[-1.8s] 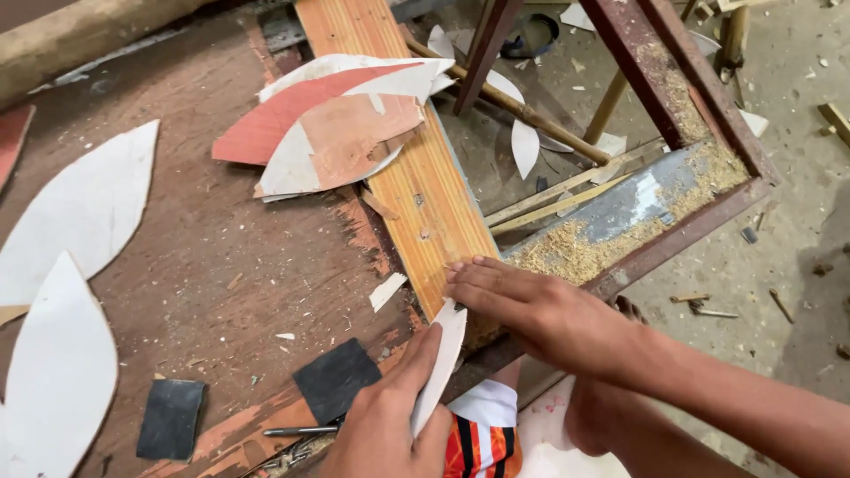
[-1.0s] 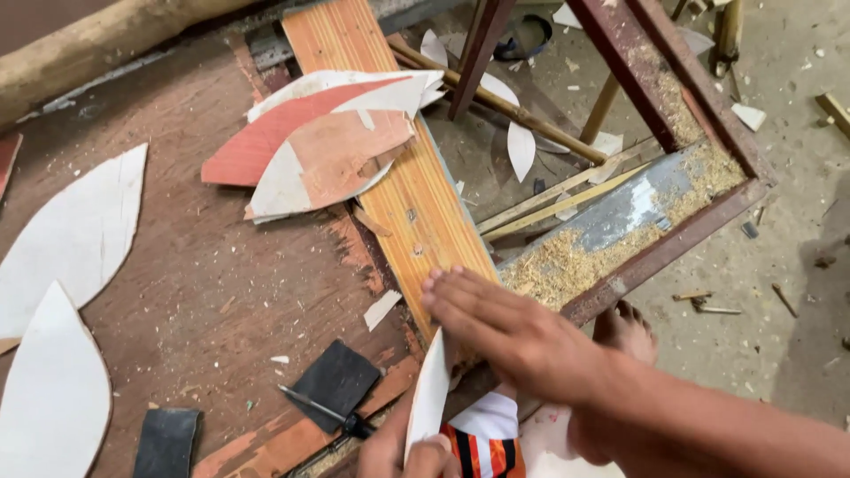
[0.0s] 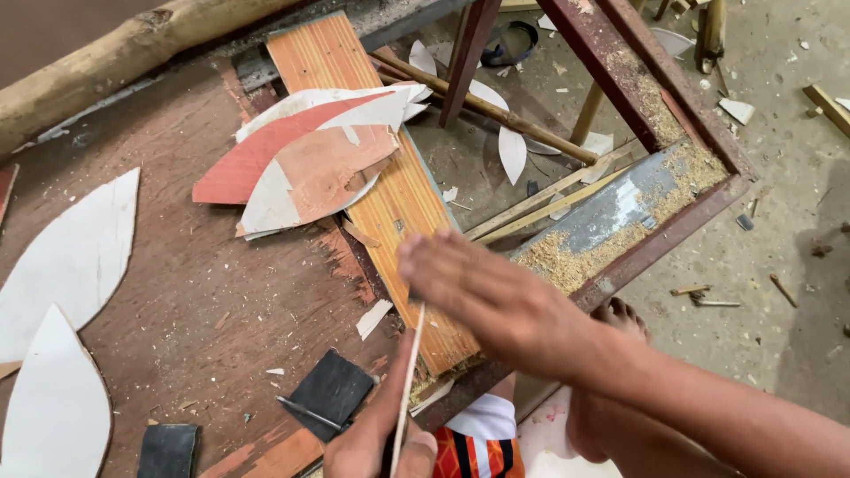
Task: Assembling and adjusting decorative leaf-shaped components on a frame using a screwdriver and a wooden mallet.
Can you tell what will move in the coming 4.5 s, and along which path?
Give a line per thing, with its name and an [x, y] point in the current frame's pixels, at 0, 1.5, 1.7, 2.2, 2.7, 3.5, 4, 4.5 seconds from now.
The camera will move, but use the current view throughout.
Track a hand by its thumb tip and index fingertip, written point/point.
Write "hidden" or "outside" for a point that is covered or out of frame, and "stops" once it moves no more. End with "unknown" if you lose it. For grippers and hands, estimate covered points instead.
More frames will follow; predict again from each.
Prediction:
white leaf cutout with a hole: [409, 381] [310, 127] stops
white leaf cutout: [56, 398] [57, 409] [38, 420] [195, 386] [233, 229] stops
pair of white leaf cutouts: hidden outside outside outside outside outside [208, 375] [286, 363]
folded dark sandpaper: [416, 295] [519, 280] [532, 280] [547, 287] [549, 293] [557, 304] [565, 306] [568, 304]
left hand: [412, 439]/[410, 330] [138, 416]/[2, 449] [136, 429]/outside [134, 473]/[245, 341] [257, 237]/[115, 163] outside [152, 393]/[165, 368] [236, 369]/[221, 347]
right hand: [426, 305]/[401, 277] [538, 296]/[510, 269] [551, 299]/[523, 269] [567, 304]/[539, 275] [570, 309]/[539, 284] [577, 314]/[545, 287] [587, 314]/[556, 292] [588, 315]/[559, 289]

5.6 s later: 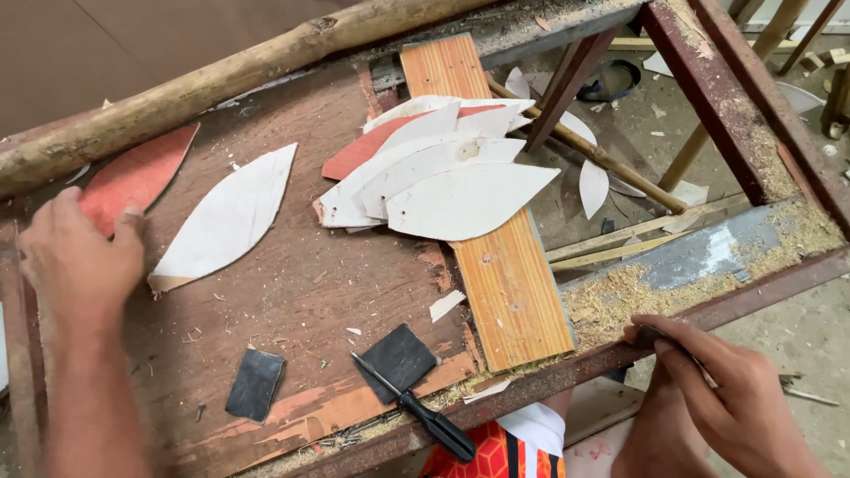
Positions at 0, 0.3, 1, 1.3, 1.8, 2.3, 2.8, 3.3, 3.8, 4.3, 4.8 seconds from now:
red leaf cutout: [138, 178] [130, 207] [416, 300] [457, 330] [501, 323] [483, 336] [503, 354] [512, 330] [495, 333] [498, 343] [440, 182]
left hand: [128, 212]/[74, 193] [105, 226]/[68, 216] [373, 358]/[359, 361] [409, 358]/[386, 326] [502, 412]/[481, 364] [451, 386]/[460, 369] [455, 391]/[489, 371] [459, 390]/[484, 389] [449, 384]/[465, 394] [453, 391]/[472, 382] [448, 229]/[392, 120]

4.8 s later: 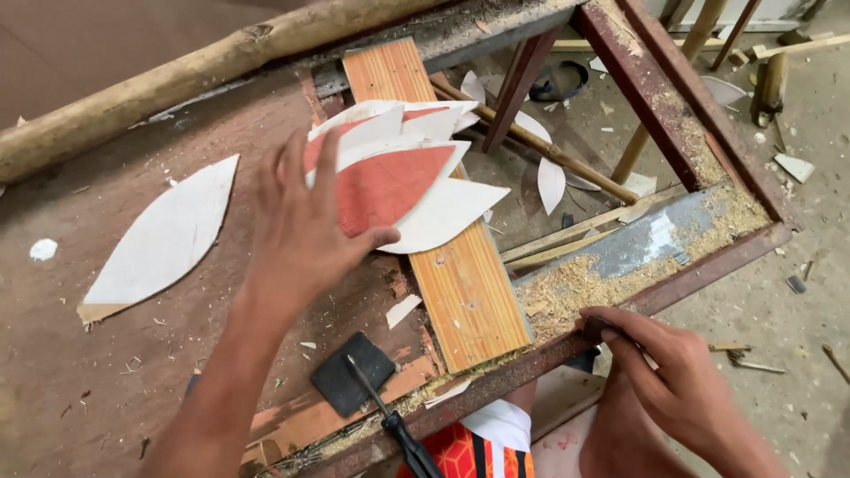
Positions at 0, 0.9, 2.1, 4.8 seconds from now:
red leaf cutout: [385, 189] [388, 197] [98, 291] [98, 291]
stack of leaf cutouts: [396, 149] [418, 180] [152, 247] [152, 247]
folded dark sandpaper: [595, 328] [596, 327] [593, 329] [606, 342]
left hand: [401, 235]/[335, 128] [411, 266]/[357, 187] [299, 399]/[298, 378] unknown
right hand: [611, 338]/[591, 314] [612, 334]/[588, 310] [615, 338]/[589, 312] [628, 349]/[602, 329]

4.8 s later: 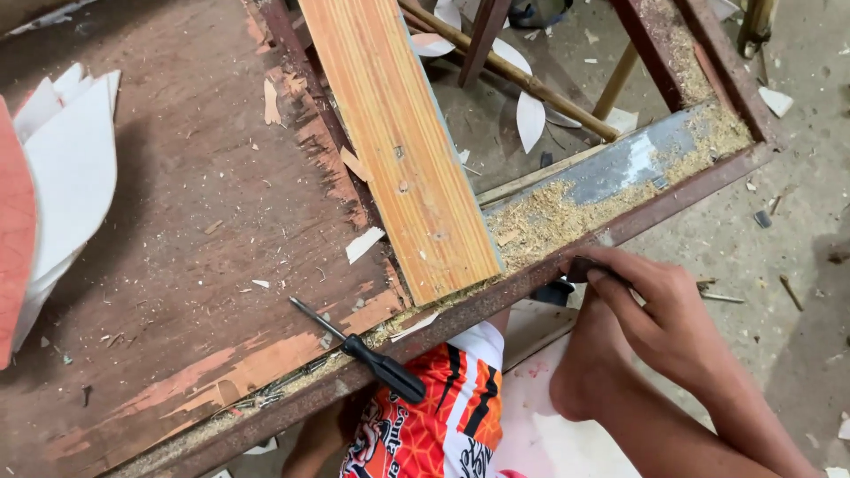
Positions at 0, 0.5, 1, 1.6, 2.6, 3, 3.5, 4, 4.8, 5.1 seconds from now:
folded dark sandpaper: [582, 268] [582, 267] [580, 271] [579, 265] [583, 269] [562, 293] [624, 176] [634, 161] stops
black-handled screwdriver: [364, 353] [364, 353] [364, 353] [364, 353] [364, 353] [364, 353] [364, 353] [364, 353] [387, 340] [394, 335]
orange wooden plank: [396, 139] [396, 139] [396, 139] [415, 121] stops
long wooden pole: [27, 9] [27, 9] [27, 9] [27, 9] outside [283, 79] [305, 155] [298, 160] [278, 163] [278, 163]
right hand: [603, 277]/[578, 259] [604, 276]/[575, 255] [595, 278]/[571, 250] [592, 273]/[562, 247] [583, 278]/[564, 253] [553, 299]/[528, 286] [634, 182]/[629, 163] [505, 276]/[503, 261] [453, 341]/[426, 355] [447, 326]/[429, 347]

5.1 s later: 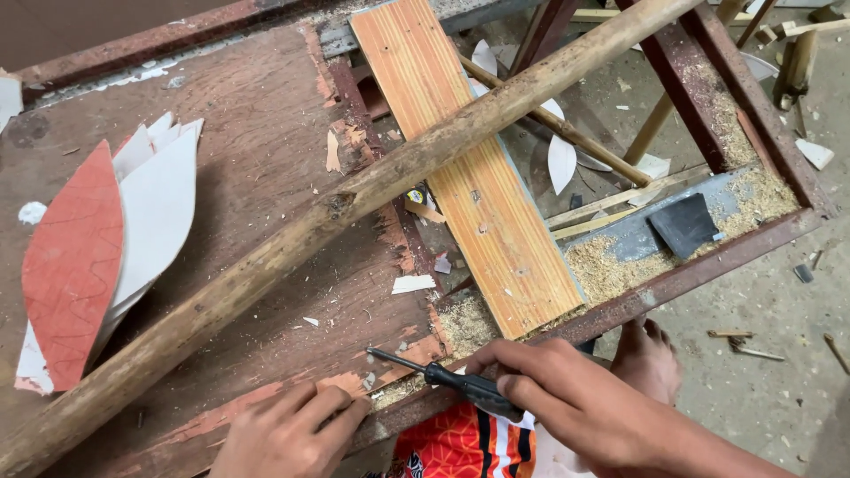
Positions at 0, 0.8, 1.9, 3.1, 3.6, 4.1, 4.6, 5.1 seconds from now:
black-handled screwdriver: [445, 377] [449, 375] [468, 386] [475, 384] [475, 364] [495, 382] [524, 398] [539, 397]
small screw: hidden hidden [345, 351] [365, 345] [359, 335] [381, 352] [415, 391] [445, 388]
left hand: [347, 409]/[360, 404] [397, 476]/[351, 415] [355, 368]/[358, 339] [360, 351]/[374, 341] [367, 348]/[379, 331] [392, 361]/[401, 345] [435, 403]/[446, 383] [389, 348]/[373, 305]
right hand: [496, 371]/[474, 389] [476, 391]/[479, 392] [515, 421]/[495, 407] [514, 410]/[495, 405] [494, 400]/[487, 367] [506, 384]/[492, 399] [520, 411]/[504, 400] [544, 412]/[525, 399]

